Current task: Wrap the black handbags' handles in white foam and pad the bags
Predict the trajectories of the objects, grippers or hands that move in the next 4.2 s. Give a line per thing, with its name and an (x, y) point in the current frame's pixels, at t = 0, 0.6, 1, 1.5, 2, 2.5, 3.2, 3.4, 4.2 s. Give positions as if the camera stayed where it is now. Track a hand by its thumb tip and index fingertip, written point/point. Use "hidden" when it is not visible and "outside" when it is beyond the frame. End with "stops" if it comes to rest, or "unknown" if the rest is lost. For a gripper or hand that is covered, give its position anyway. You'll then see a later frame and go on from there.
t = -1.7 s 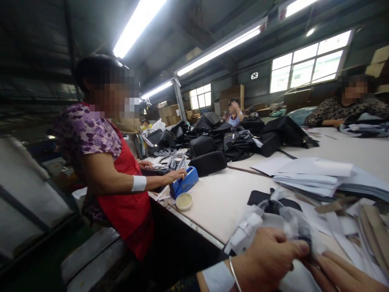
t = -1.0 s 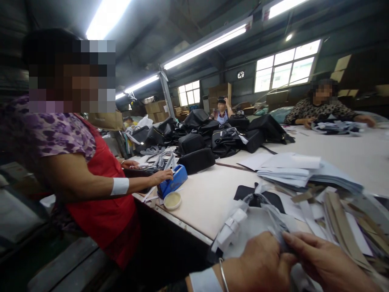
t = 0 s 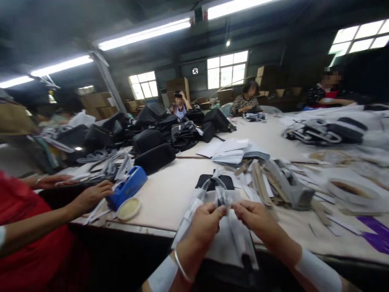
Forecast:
black handbag with foam-wrapped straps: (216, 223) (210, 216) (211, 224) (216, 227) (216, 237) (214, 235) (211, 233) (208, 235) (208, 235)
folded white foam piece: (238, 235) (240, 244) (241, 249) (242, 256) (244, 256) (235, 241) (230, 232) (230, 241) (228, 242)
left hand: (227, 206)/(226, 214) (228, 222)/(229, 211) (224, 206)/(232, 211) (223, 208)/(228, 210) (227, 214)/(229, 222) (226, 221)/(225, 227) (225, 229)/(234, 241) (231, 244)/(235, 252) (234, 244)/(240, 257)
right hand: (231, 204)/(236, 216) (216, 207)/(220, 217) (223, 210)/(224, 219) (227, 219)/(223, 217) (222, 211)/(216, 213) (239, 258)/(250, 268) (234, 249)/(237, 260) (231, 256)/(235, 271) (239, 245)/(238, 235)

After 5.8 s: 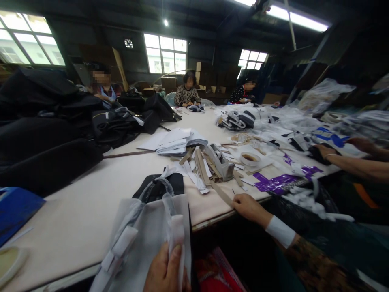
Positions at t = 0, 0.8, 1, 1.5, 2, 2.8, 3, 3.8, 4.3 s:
black handbag with foam-wrapped straps: (153, 239) (152, 242) (150, 242) (150, 242) (149, 242) (153, 243) (152, 244) (138, 254) (136, 256)
folded white foam piece: (177, 238) (176, 238) (176, 238) (174, 238) (173, 238) (167, 243) (167, 243) (175, 250) (172, 251)
brown cardboard strip: (227, 199) (233, 212) (231, 211) (233, 217) (221, 228) hidden hidden hidden hidden
small white paper strip: hidden hidden hidden hidden (212, 202) (191, 240) (183, 239) (158, 246) hidden
right hand: (232, 203)/(236, 209) (229, 203)/(232, 209) (220, 198)/(223, 199) (222, 189)/(224, 195) (216, 194)/(209, 197) (197, 241)/(199, 253) (189, 237)/(192, 248) (171, 254)/(172, 261) (163, 265)/(164, 257)

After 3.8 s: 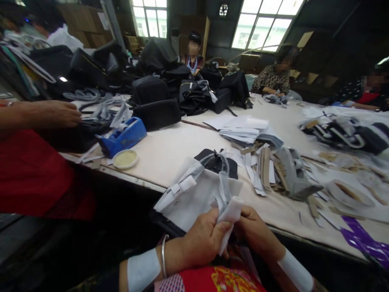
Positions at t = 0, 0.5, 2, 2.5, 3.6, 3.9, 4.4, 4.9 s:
folded white foam piece: (230, 217) (229, 216) (226, 214) (228, 215) (223, 236) (222, 233) (221, 242) (222, 244)
small white paper strip: (215, 204) hidden (212, 205) (227, 217) (214, 213) (217, 219) hidden hidden
left hand: (230, 222)/(229, 227) (229, 219)/(231, 219) (229, 216)/(231, 235) (228, 218)/(227, 236) (230, 225)/(233, 230) (230, 228)/(225, 237) (230, 227)/(232, 240) (230, 226)/(231, 241)
right hand: (227, 218)/(224, 222) (222, 221)/(219, 215) (232, 220)/(232, 233) (241, 237)/(236, 240) (218, 219)/(210, 210) (216, 214)/(213, 219) (215, 215)/(222, 219) (216, 220)/(221, 221)

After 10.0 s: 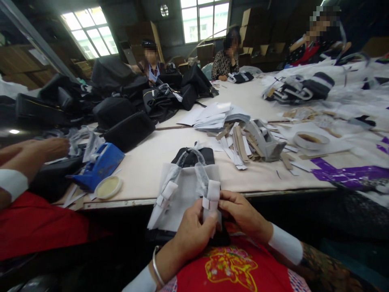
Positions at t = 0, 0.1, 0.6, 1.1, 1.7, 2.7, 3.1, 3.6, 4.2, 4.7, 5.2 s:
black handbag with foam-wrapped straps: (188, 196) (188, 196) (190, 199) (189, 199) (185, 200) (190, 201) (188, 204) (192, 187) (197, 178) (198, 181) (197, 171)
folded white foam piece: (211, 200) (210, 198) (202, 200) (204, 198) (204, 194) (215, 202) (210, 204) hidden hidden hidden hidden
small white paper strip: (210, 204) (209, 203) hidden hidden hidden (212, 212) (208, 212) hidden hidden hidden hidden
left hand: (216, 211)/(216, 208) (216, 213)/(211, 207) (213, 200)/(211, 202) (215, 197)/(212, 192) (215, 208)/(210, 205) (181, 207)/(183, 194) (164, 204)/(155, 192) (157, 171)/(170, 167) (152, 178)/(160, 179) (181, 225)/(181, 198) (201, 176)/(197, 158)
right hand: (215, 204)/(207, 202) (217, 203)/(209, 200) (219, 189)/(215, 197) (198, 190)/(208, 194) (209, 189)/(215, 192) (223, 207)/(224, 213) (206, 215)/(205, 216) (183, 181)/(198, 185) (182, 147)/(183, 155) (223, 179)/(212, 185) (197, 172)/(196, 157)

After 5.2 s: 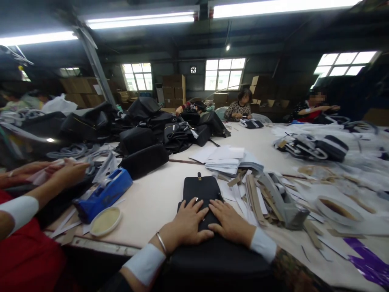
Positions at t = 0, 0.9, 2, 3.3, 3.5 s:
thin white padding sheet: hidden (228, 162) (234, 164) (218, 180) (200, 171)
left hand: (215, 238)/(210, 209) (221, 186)/(222, 182) (236, 173)/(234, 169) (194, 174)/(193, 177) (175, 166)/(173, 168)
right hand: (209, 228)/(208, 206) (238, 171)/(237, 172) (241, 170)/(241, 172) (239, 168)/(242, 168) (222, 164)/(226, 164)

